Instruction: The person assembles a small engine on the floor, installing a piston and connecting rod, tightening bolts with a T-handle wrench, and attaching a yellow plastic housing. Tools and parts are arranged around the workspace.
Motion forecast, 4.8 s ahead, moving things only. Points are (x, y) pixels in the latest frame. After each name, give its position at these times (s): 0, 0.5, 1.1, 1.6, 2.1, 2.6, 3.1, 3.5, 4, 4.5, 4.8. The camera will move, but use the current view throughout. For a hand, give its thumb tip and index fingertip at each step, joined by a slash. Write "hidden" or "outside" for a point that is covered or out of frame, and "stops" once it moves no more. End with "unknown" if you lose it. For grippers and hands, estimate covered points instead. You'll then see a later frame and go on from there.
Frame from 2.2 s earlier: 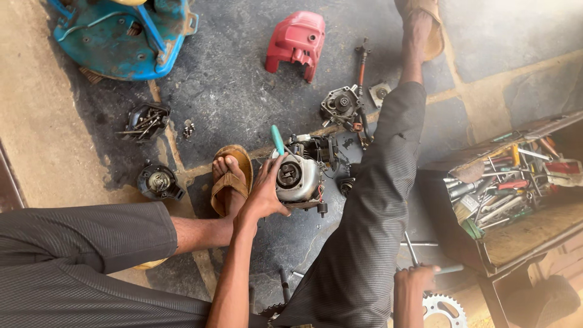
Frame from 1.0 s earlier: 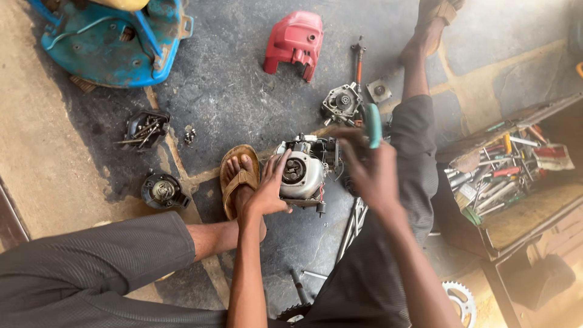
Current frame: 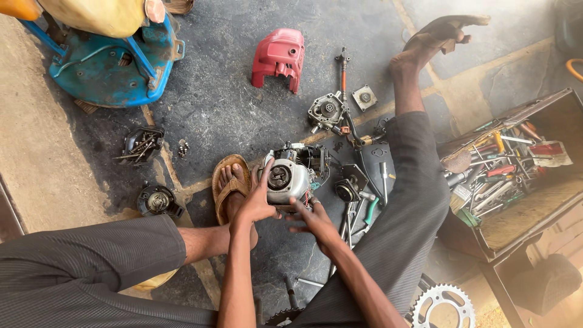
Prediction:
small metal engine block: (293, 178) (288, 164) (289, 156) (289, 164) (283, 155) (277, 156) stops
yellow plastic tank housing: (155, 281) (155, 281) (155, 281) (155, 281) (155, 281) (155, 281) outside (144, 191) (261, 199) (268, 187) (274, 186)
left hand: (279, 217)/(271, 157) (296, 205)/(263, 155) (289, 190)/(280, 182) (271, 214)/(268, 215) (235, 193)/(233, 186) (162, 220)/(151, 204) (239, 188)/(228, 172) (212, 206)/(189, 182) (248, 193)/(233, 182) (247, 181)/(239, 179) (252, 175)/(244, 174)
right hand: (294, 199)/(303, 199) (295, 174)/(307, 176) (264, 195)/(265, 165) (270, 209)/(264, 187) (283, 209)/(267, 190) (280, 208)/(264, 188) (319, 167)/(318, 161) (256, 255)/(290, 172) (294, 189)/(302, 181) (302, 167)/(308, 174) (304, 167)/(316, 172)

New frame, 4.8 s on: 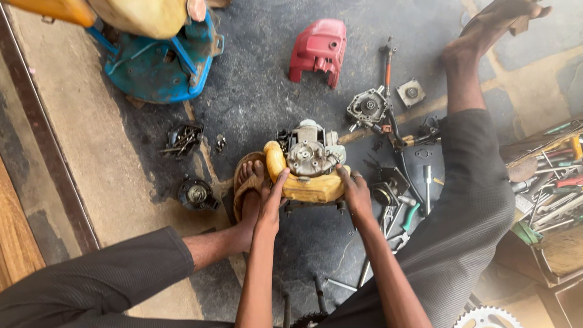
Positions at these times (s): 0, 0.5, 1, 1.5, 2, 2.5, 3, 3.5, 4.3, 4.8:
small metal engine block: (310, 152) (311, 153) (311, 156) (313, 158) (318, 172) (318, 174) (320, 172) (319, 171) (317, 165) (311, 161)
yellow plastic tank housing: (308, 184) (319, 174) (325, 164) (323, 167) (325, 199) (325, 212) (326, 218) (339, 220) (352, 211) (341, 199)
left hand: (286, 174)/(278, 171) (290, 170)/(282, 168) (293, 165)/(279, 168) (300, 171)/(275, 171) (310, 207)/(282, 183) (310, 216)/(281, 188) (314, 224)/(283, 192) (320, 229)/(287, 193) (325, 219)/(292, 191) (309, 196)/(288, 182)
right hand: (341, 168)/(353, 172) (354, 166)/(349, 166) (348, 167)/(352, 152) (342, 171)/(350, 159) (348, 211)/(358, 185) (350, 221)/(359, 195) (354, 220)/(363, 193) (361, 204)/(357, 196) (371, 189)/(362, 189) (366, 182)/(362, 177)

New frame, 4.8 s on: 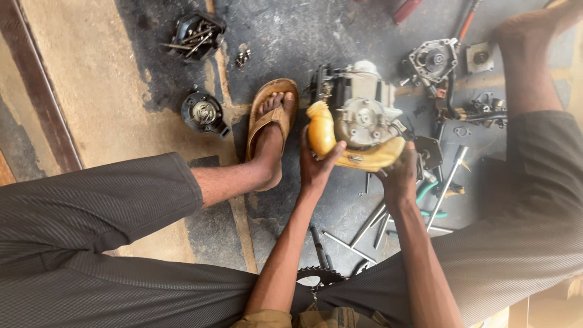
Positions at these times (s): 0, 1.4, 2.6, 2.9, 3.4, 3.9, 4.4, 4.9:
small metal engine block: (358, 108) (345, 99) (350, 102) (350, 98) (351, 99) (352, 101) (344, 105) (356, 112)
yellow plastic tank housing: (357, 155) (321, 120) (320, 116) (320, 116) (324, 118) (337, 133) (323, 144) (327, 149)
left hand: (342, 147)/(314, 123) (300, 107)/(287, 100) (303, 106)/(296, 99) (306, 109)/(289, 106) (312, 112)/(291, 109) (310, 112)/(288, 104) (319, 131)/(276, 116) (326, 145)/(290, 105)
right hand: (404, 147)/(393, 139) (363, 163)/(381, 144) (358, 151)/(364, 146) (359, 150)/(365, 143) (364, 150)/(368, 145) (397, 131)/(384, 124) (363, 141)/(366, 145) (364, 153)/(368, 155)

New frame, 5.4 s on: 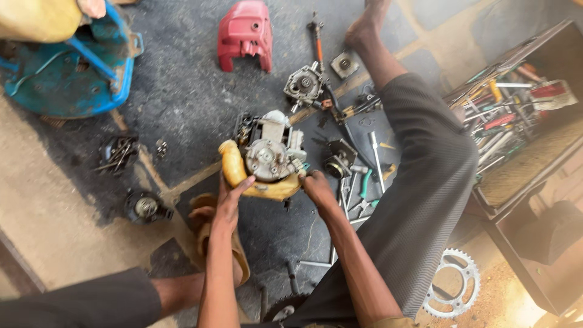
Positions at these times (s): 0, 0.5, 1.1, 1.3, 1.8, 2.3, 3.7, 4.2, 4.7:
small metal engine block: (271, 149) (267, 145) (251, 150) (259, 151) (268, 149) (273, 143) (275, 144) (275, 144) (269, 142)
yellow plastic tank housing: (264, 187) (255, 187) (237, 190) (250, 191) (267, 188) (273, 176) (280, 179) (280, 179) (274, 178)
left hand: (254, 182)/(229, 163) (251, 186)/(235, 167) (239, 190)/(226, 173) (242, 190)/(230, 177) (255, 185)/(228, 167) (257, 184)/(231, 165) (270, 177)/(241, 161) (270, 177)/(240, 163) (260, 191)/(242, 169)
right hand: (301, 175)/(304, 175) (276, 195)/(274, 176) (367, 233)/(366, 227) (347, 256)/(347, 248) (368, 249)/(373, 236) (224, 189)/(210, 176) (159, 196)/(155, 199) (157, 201)/(155, 202) (154, 195)/(170, 195)

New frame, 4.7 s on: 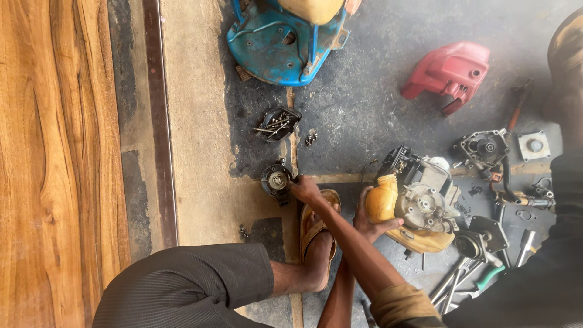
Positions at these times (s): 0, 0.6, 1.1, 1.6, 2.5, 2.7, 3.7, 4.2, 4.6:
small metal engine block: (423, 191) (423, 204) (421, 183) (412, 176) (413, 177) (412, 175) (414, 180) stops
yellow plastic tank housing: (408, 228) (405, 227) (380, 203) (393, 222) (395, 218) (396, 221) (392, 221) (397, 225) (398, 226)
black round recoil starter cover: (278, 180) (378, 161) (421, 201) (411, 192) (441, 196) (437, 201) (424, 202) stops
left hand: (392, 234)/(373, 198) (399, 219)/(372, 184) (392, 217)/(363, 184) (388, 215)/(365, 185) (392, 210)/(365, 183) (394, 213)/(367, 184) (397, 221)/(364, 187) (403, 224)/(375, 189) (403, 224)/(374, 189)
right hand: (283, 177)/(292, 182) (399, 162)/(402, 165) (393, 206)/(408, 210) (405, 220)/(425, 191) (425, 201)/(454, 198) (420, 208)/(453, 203) (404, 213)/(442, 201) (407, 217)/(448, 207) (406, 217)/(451, 196)

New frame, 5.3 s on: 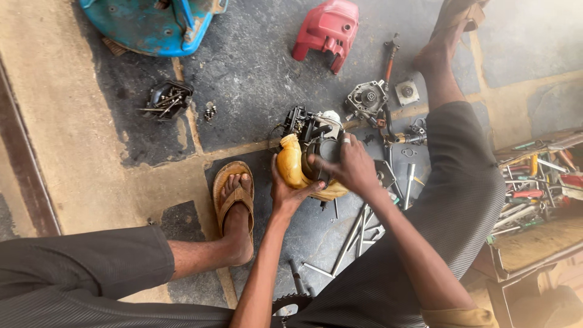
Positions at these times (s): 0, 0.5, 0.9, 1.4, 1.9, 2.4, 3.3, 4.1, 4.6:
yellow plastic tank housing: (307, 182) (304, 182) (307, 185) (298, 184) (298, 184) (299, 184) (295, 184) (286, 180) (295, 176)
black round recoil starter cover: (326, 155) (316, 160) (326, 158) (319, 156) (322, 157) (321, 156) (318, 159) (304, 156) (307, 156)
left hand: (321, 187)/(277, 157) (321, 188)/(276, 158) (318, 187)/(275, 157) (311, 190)/(269, 159) (303, 180)/(273, 156) (316, 190)/(271, 159) (309, 191)/(266, 161) (300, 183)/(262, 147) (314, 186)/(307, 145)
right hand: (313, 158)/(344, 141) (312, 103)/(325, 105) (318, 133)/(338, 130) (304, 159)/(332, 139) (305, 158)/(333, 142) (307, 154)/(331, 137) (308, 174)/(325, 139) (293, 171)/(316, 143) (297, 172)/(317, 144)

